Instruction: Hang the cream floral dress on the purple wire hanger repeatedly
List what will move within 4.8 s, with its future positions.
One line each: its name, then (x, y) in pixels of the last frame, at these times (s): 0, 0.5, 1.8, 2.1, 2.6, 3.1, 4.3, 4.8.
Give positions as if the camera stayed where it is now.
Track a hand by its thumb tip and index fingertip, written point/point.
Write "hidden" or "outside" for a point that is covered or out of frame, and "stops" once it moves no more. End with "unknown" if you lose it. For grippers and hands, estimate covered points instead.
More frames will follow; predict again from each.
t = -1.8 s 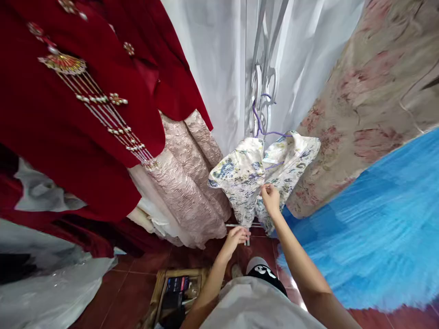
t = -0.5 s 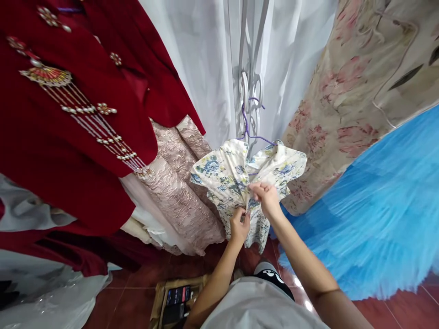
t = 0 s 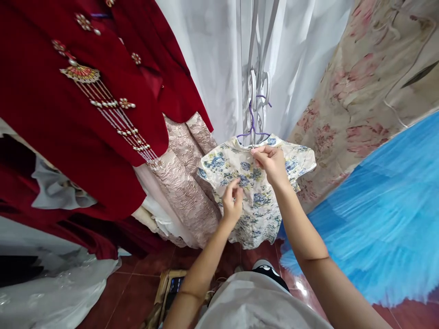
cream floral dress: (254, 186) (251, 181) (275, 238) (280, 236) (273, 194) (245, 171) (240, 209) (244, 190)
purple wire hanger: (253, 133) (253, 133) (253, 133) (253, 133) (253, 133) (252, 124) hidden hidden
left hand: (241, 188)/(241, 180) (244, 131)/(245, 138) (264, 232)/(265, 237) (242, 231)/(236, 234) (220, 194)/(221, 199) (184, 139)/(189, 137) unknown
right hand: (251, 149)/(252, 156) (249, 164)/(252, 171) (270, 231)/(275, 236) (305, 213)/(311, 218) (287, 152)/(288, 153) (278, 151)/(276, 153) (254, 242)/(238, 194) (271, 236)/(261, 220)

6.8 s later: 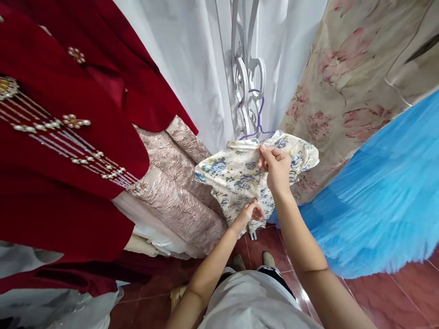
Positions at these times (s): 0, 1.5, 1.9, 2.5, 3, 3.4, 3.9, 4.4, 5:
cream floral dress: (250, 177) (269, 190) (256, 194) (284, 246) (316, 241) (273, 216) (242, 186) (258, 193) (328, 238)
purple wire hanger: (259, 133) (259, 133) (259, 133) (259, 133) (259, 133) (248, 147) (254, 141) (266, 142) hidden
left hand: (260, 198)/(263, 216) (243, 129)/(243, 135) (185, 180)/(186, 187) (270, 218)/(271, 214) (280, 244)/(276, 248) (219, 220)/(221, 223) (179, 155)/(183, 151) (210, 151)/(211, 157) unknown
right hand: (261, 146)/(258, 155) (266, 172)/(269, 180) (258, 198)/(259, 203) (264, 211)/(258, 219) (337, 212)/(326, 208) (281, 160)/(275, 153) (283, 155)/(278, 164) (308, 162)/(304, 169) (433, 276)/(356, 231)

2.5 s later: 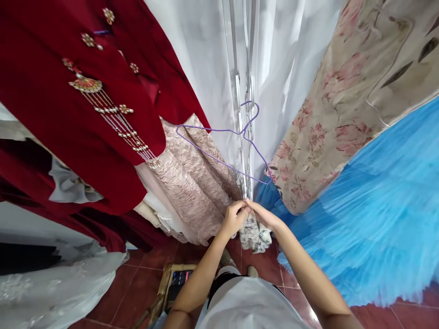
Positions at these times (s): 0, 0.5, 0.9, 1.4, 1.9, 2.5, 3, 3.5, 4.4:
cream floral dress: (255, 233) (278, 231) (247, 203) (230, 175) (241, 184) (280, 222) (243, 196) (252, 182) (249, 178)
purple wire hanger: (237, 149) (237, 149) (232, 138) (237, 135) (246, 137) hidden hidden (239, 135) (239, 135)
left hand: (249, 208)/(252, 206) (251, 230)/(249, 234) (205, 197)/(206, 200) (187, 143)/(191, 140) (209, 143)/(211, 148) unknown
right hand: (244, 200)/(239, 207) (299, 208)/(289, 202) (265, 159)/(262, 153) (265, 154)/(264, 162) (290, 165)/(289, 172) (343, 259)/(303, 221) (256, 244)/(243, 239) (252, 206)/(253, 206) (246, 192)/(247, 196)

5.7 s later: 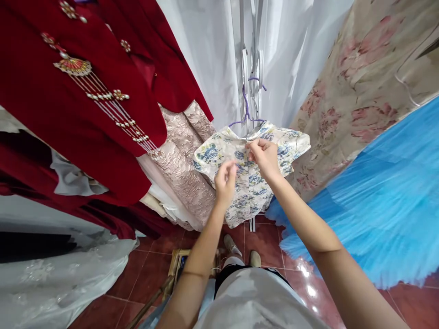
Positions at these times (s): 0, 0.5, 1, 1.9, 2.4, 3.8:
cream floral dress: (248, 174) (250, 168) (244, 175) (292, 216) (265, 181) (256, 174)
left hand: (237, 169)/(240, 167) (229, 126)/(232, 129) unknown
right hand: (246, 143)/(248, 151) (246, 155)/(250, 162) (243, 189)/(245, 191) (314, 181)/(317, 185) (303, 125)/(301, 128) (306, 151)/(308, 155)

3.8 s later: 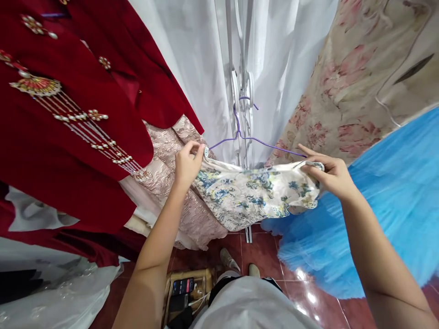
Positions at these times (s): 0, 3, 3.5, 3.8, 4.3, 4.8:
cream floral dress: (252, 194) hidden (233, 202) (238, 199) (251, 184) (248, 180)
right hand: (302, 168)/(303, 172) (275, 251)/(271, 250) (252, 248)/(249, 251) (259, 241)/(255, 240) (255, 186)/(261, 185) (252, 187)/(256, 186)

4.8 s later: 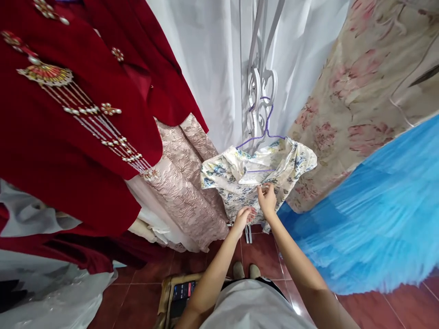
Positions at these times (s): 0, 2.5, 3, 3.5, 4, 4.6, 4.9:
cream floral dress: (255, 179) (252, 189) (257, 189) (250, 181) (264, 188) (255, 242) (265, 239)
right hand: (260, 186)/(263, 185) (256, 151)/(258, 162) (263, 164)/(265, 172) (251, 197)/(255, 204) (251, 203)/(255, 196) (250, 228)/(253, 229) (298, 211)/(297, 217)

